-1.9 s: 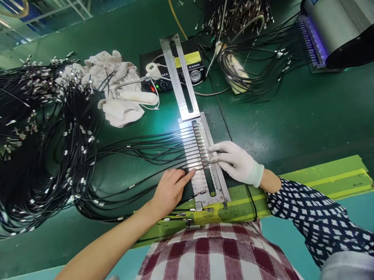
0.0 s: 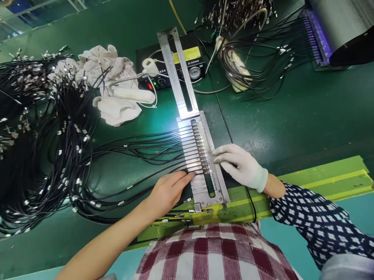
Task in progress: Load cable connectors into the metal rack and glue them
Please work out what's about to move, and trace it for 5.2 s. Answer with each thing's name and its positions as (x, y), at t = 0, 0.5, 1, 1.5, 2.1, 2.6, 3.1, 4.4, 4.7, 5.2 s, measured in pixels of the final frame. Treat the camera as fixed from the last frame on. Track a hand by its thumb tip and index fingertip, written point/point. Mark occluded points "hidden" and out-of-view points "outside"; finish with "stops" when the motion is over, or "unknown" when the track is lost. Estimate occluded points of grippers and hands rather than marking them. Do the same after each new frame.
black cable with metal connector: (202, 211) (202, 211) (202, 211) (202, 211) (199, 211) (193, 207) (198, 180) (193, 177) stops
black cable with metal connector: hidden (184, 204) (184, 204) (184, 204) (184, 204) (184, 204) (184, 204) (184, 206) (169, 195) (198, 182)
left hand: (183, 183)/(196, 175) (179, 188)/(190, 176) (168, 189)/(155, 169) (176, 210)/(174, 208) (190, 216)/(190, 216) (182, 214)/(185, 210) (188, 187)/(197, 182) (170, 212)/(169, 215) (162, 190)/(163, 190) (190, 185)/(197, 182)
right hand: (223, 160)/(215, 164) (223, 160)/(215, 164) (222, 159)/(214, 163) (222, 161)/(214, 165) (222, 162)/(215, 165) (223, 162)/(215, 165) (227, 161)/(218, 165) (217, 208)/(211, 187) (218, 206)/(208, 173) (219, 166)/(216, 156)

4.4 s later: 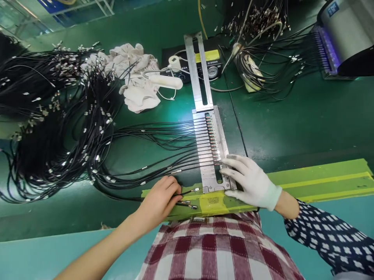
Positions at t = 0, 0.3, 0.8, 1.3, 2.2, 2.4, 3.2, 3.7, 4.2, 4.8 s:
black cable with metal connector: (192, 191) (181, 176) (208, 169) (208, 164) (200, 172) (200, 168) (167, 167) (209, 160) (204, 165) (205, 165)
left hand: (180, 193)/(179, 195) (176, 170)/(176, 170) (202, 169)/(208, 167) (202, 166)/(210, 164) (191, 174)/(197, 169) (188, 173)/(196, 169) (158, 174)/(157, 172) (198, 165)/(201, 165) (191, 173)/(200, 167) (195, 176)/(203, 168)
right hand: (224, 194)/(220, 174) (226, 190)/(219, 160) (230, 155)/(227, 146) (231, 154)/(227, 148) (233, 152)/(229, 150) stops

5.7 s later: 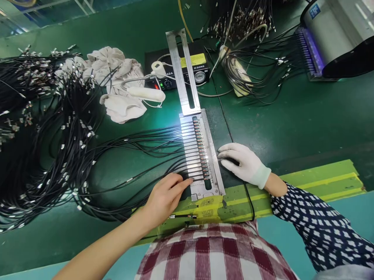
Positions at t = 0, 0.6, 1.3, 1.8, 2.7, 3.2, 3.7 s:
black cable with metal connector: (188, 216) (188, 216) (184, 221) (150, 209) (210, 194) (200, 184) (199, 183)
left hand: (182, 186)/(192, 180) (177, 187)/(192, 180) (155, 219)/(158, 218) (150, 209)/(153, 210) (199, 196)/(204, 195) (183, 189)/(195, 185) (184, 189)/(197, 184)

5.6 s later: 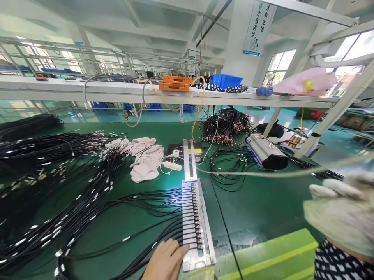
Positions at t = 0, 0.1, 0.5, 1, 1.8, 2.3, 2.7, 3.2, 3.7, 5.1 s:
glue syringe with green cap and hose: hidden hidden (242, 184) (268, 193) (236, 181) (220, 184) (219, 192) stops
tape-wrapped syringe sleeve: hidden hidden (209, 222) (226, 217) (219, 165) stops
left hand: (179, 255)/(190, 248) (181, 253)/(190, 242) (196, 259)/(200, 213) (215, 222)/(221, 221) (184, 181)/(184, 179) (183, 186)/(182, 187) stops

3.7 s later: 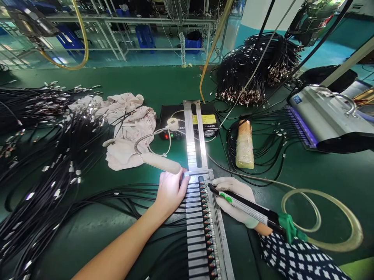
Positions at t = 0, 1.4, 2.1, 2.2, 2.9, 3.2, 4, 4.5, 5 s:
glue syringe with green cap and hose: (250, 208) (253, 209) (251, 207) (252, 209) (259, 217) (255, 213) stops
right hand: (216, 198)/(216, 192) (217, 198)/(216, 193) (217, 195)/(217, 191) (217, 196)/(217, 192) (222, 202)/(221, 197) (219, 200)/(219, 196) (219, 201)/(218, 198) (220, 202)/(220, 200) (219, 200)/(218, 196)

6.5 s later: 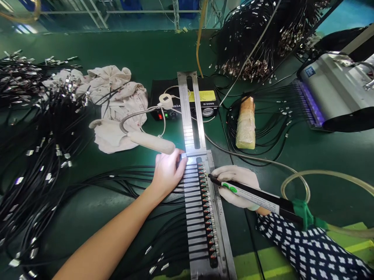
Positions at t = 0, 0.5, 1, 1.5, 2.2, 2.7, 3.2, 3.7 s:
glue syringe with green cap and hose: (257, 198) (257, 199) (258, 197) (256, 195) (259, 206) stops

